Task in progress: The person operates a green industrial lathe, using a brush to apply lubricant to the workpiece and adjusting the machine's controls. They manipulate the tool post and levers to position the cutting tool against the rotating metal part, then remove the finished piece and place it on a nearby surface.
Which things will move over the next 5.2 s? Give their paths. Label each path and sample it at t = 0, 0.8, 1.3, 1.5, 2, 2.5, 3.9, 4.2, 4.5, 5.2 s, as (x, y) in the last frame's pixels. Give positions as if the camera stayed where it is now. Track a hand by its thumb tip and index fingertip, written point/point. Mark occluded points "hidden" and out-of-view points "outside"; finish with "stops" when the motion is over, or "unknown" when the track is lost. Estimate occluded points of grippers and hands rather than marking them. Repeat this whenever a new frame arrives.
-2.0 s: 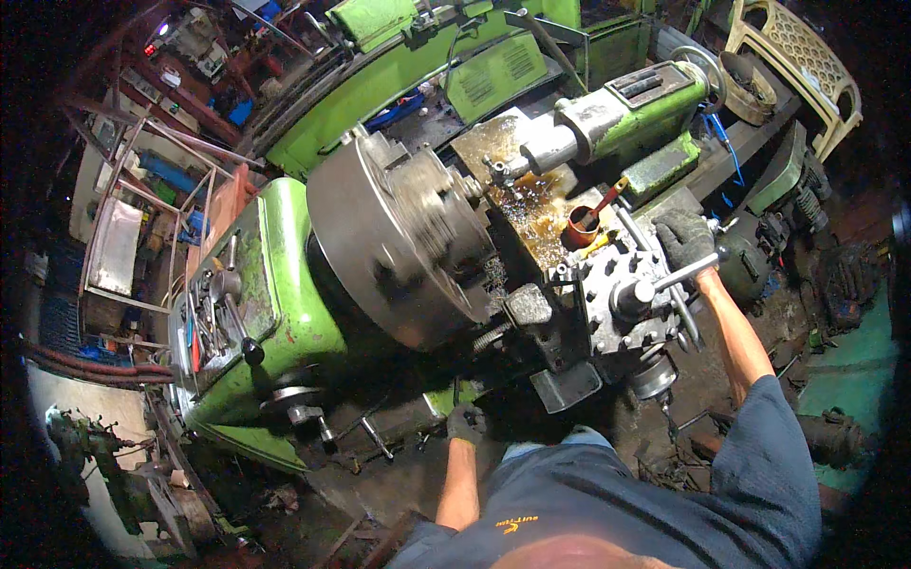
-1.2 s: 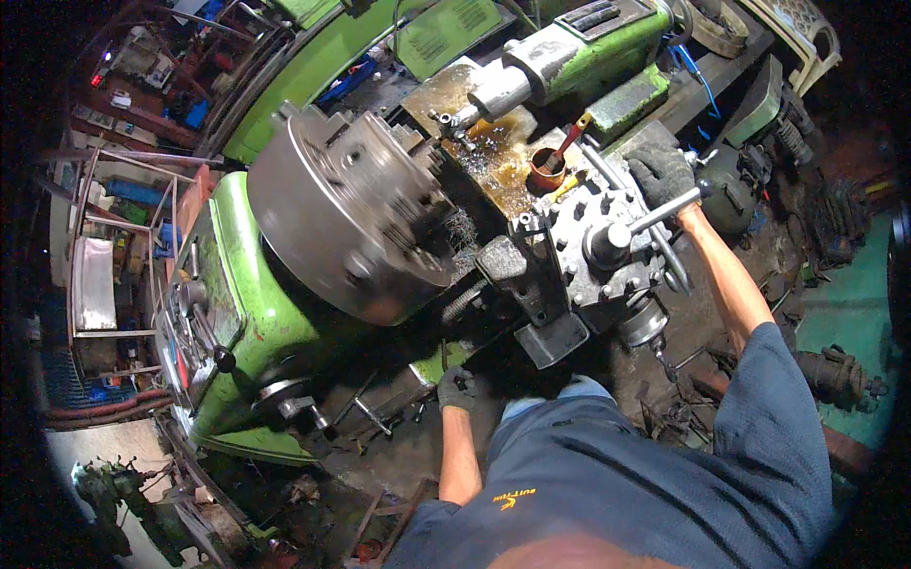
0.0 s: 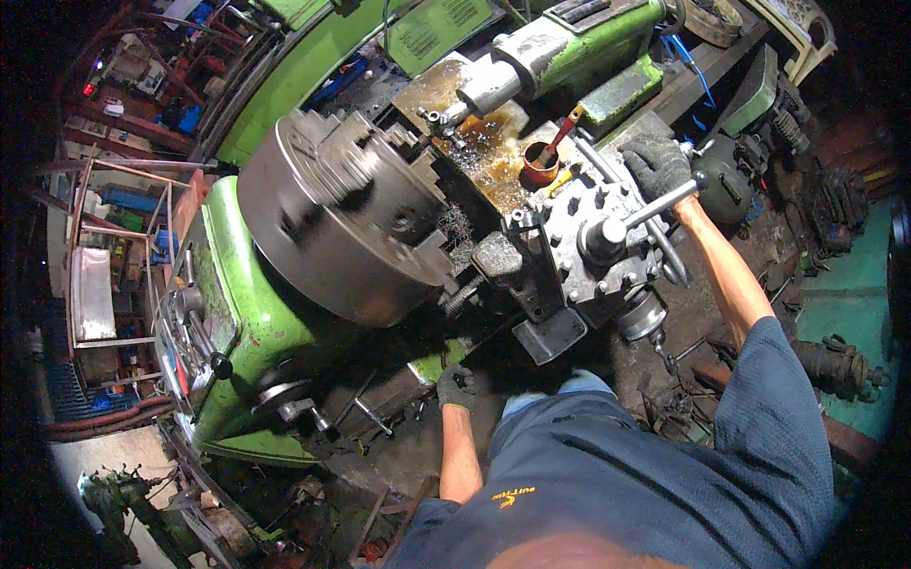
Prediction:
black-knobbed gear lever: (209, 347) (209, 347) (209, 347) (209, 347) (209, 347) (209, 347) (216, 341) (214, 329) stops
thin bent metal control lever: (444, 360) (444, 360) (445, 360) (445, 360) (445, 361) (453, 361) (483, 376) stops
left hand: (456, 364)/(457, 371) (457, 364)/(457, 372) (457, 365)/(458, 373) (458, 364)/(458, 371) (456, 365)/(458, 371) (475, 372)/(474, 376) (256, 299)/(248, 302) (248, 278)/(241, 284) (236, 275)/(238, 286) (231, 271)/(226, 278)

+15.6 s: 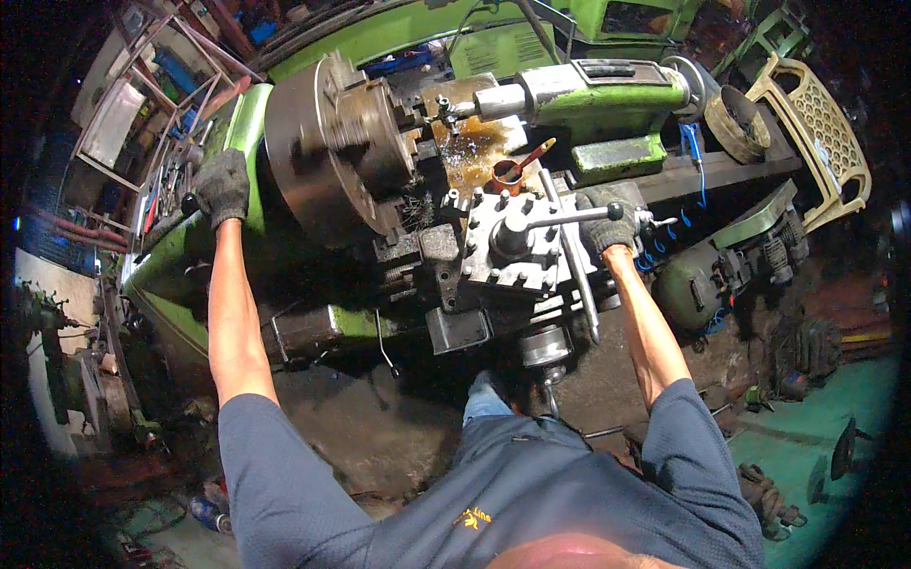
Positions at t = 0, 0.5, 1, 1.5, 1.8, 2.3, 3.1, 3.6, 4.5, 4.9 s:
left hand: (236, 151)/(231, 162) (239, 154)/(233, 165) (232, 165)/(228, 167) (505, 217)/(502, 196) (640, 217)/(626, 200) (634, 220)/(616, 210) (623, 224)/(617, 216) stops

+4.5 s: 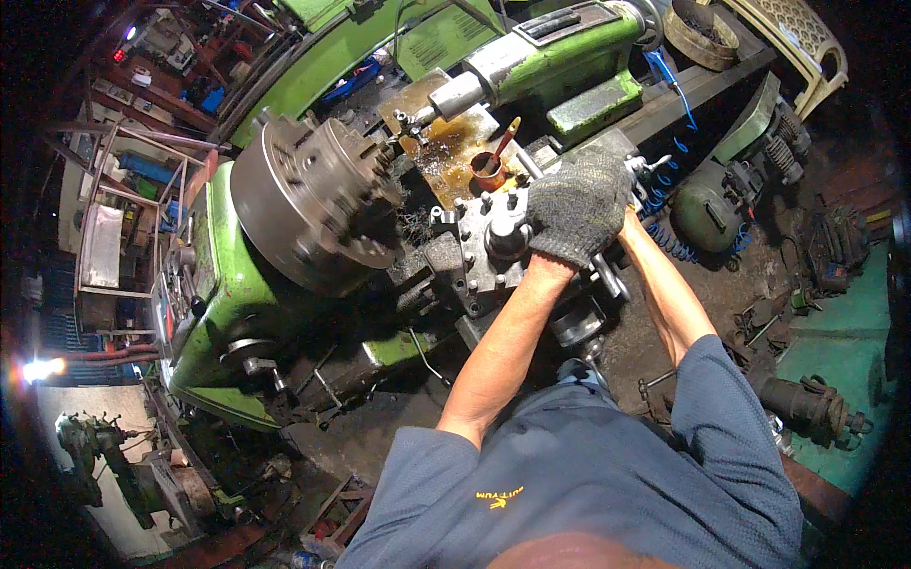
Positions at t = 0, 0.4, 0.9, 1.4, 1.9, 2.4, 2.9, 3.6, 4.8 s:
left hand: (614, 190)/(606, 179) (614, 190)/(607, 180) (616, 189)/(608, 180) (613, 192)/(606, 180) (615, 194)/(606, 180) (614, 184)/(600, 163) (619, 186)/(610, 179) (622, 206)/(611, 188) (621, 200)/(611, 175)
right hand: (579, 180)/(579, 167) (581, 180)/(580, 166) (582, 180)/(580, 165) (582, 178)/(580, 164) (581, 178)/(577, 162) (617, 127)/(613, 113) (647, 4)/(661, 1) (651, 2)/(658, 2) (656, 4)/(662, 3)

